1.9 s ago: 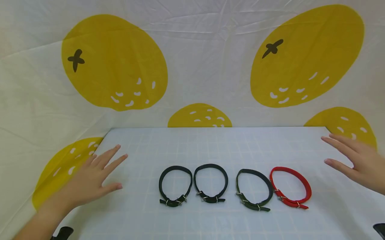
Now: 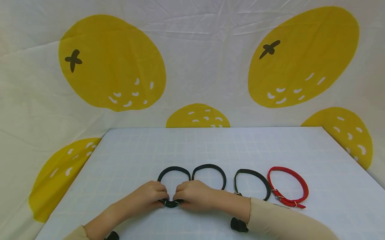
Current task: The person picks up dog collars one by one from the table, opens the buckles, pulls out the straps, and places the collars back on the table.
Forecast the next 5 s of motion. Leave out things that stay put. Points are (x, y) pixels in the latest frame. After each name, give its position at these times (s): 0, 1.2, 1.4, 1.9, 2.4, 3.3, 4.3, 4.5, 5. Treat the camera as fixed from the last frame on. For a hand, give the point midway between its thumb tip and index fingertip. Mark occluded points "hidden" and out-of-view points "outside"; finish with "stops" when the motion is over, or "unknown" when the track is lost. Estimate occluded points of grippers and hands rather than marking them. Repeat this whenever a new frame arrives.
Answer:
black dog collar: (174, 186) (175, 176) (177, 175) (179, 177) (189, 173) (193, 173) (191, 165) stops
left hand: (166, 207) (170, 192) (173, 191) (183, 180) (191, 170) (189, 168) (174, 155) (176, 157) (180, 158)
right hand: (176, 206) (176, 188) (177, 185) (188, 177) (194, 169) (201, 159) (206, 159) stops

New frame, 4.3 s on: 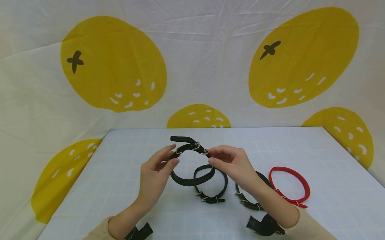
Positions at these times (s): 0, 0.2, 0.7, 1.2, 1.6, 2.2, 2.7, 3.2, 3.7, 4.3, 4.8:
left hand: (176, 155) (178, 157) (181, 158) (183, 159) (183, 158) (184, 159) (183, 158) (180, 160) (178, 161) (175, 160) (172, 158)

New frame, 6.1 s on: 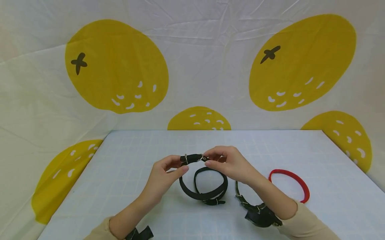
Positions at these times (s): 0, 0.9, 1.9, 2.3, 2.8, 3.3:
black dog collar: (203, 177) (202, 175) (202, 179) (203, 181) (204, 166) (210, 148)
left hand: (186, 166) (184, 167) (181, 166) (178, 161) (168, 145) (165, 136)
right hand: (203, 163) (205, 163) (211, 161) (222, 155) (238, 138) (250, 123)

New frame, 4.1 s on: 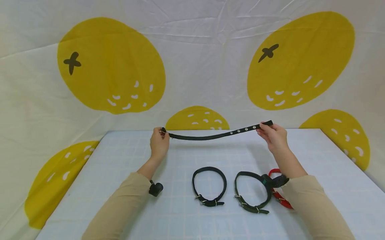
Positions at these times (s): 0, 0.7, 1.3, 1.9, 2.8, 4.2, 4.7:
left hand: (163, 131) (169, 130) (167, 129) (168, 132) (164, 140) (204, 199) (209, 206)
right hand: (262, 123) (265, 125) (263, 129) (261, 133) (274, 129) (230, 176) (218, 203)

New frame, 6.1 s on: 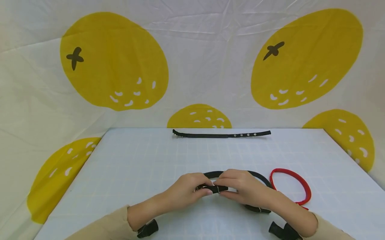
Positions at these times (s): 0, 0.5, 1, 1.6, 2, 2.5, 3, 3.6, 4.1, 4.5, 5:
black dog collar: (214, 182) (215, 187) (216, 187) (215, 188) (216, 187) (210, 186) (205, 176) (205, 180) (205, 183) (206, 184) (202, 184)
left hand: (212, 193) (211, 190) (211, 191) (209, 191) (207, 188) (207, 184) (209, 180) (207, 177) (208, 178) (207, 177) (207, 180)
right hand: (216, 193) (215, 191) (215, 190) (216, 189) (218, 187) (218, 183) (217, 172) (223, 167) (226, 166) (228, 165) (230, 164)

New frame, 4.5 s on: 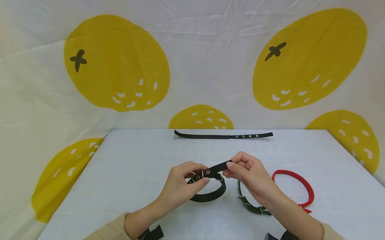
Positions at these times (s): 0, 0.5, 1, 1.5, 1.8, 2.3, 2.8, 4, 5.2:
black dog collar: (207, 185) (203, 184) (207, 187) (213, 188) (214, 185) (217, 186) (218, 185) (209, 193) (211, 195)
left hand: (208, 178) (208, 181) (209, 184) (208, 182) (202, 183) (205, 183) (201, 184) (199, 186) (203, 191)
right hand: (229, 166) (231, 165) (233, 166) (221, 181) (224, 179) (230, 176) (235, 175) (220, 182) (217, 187)

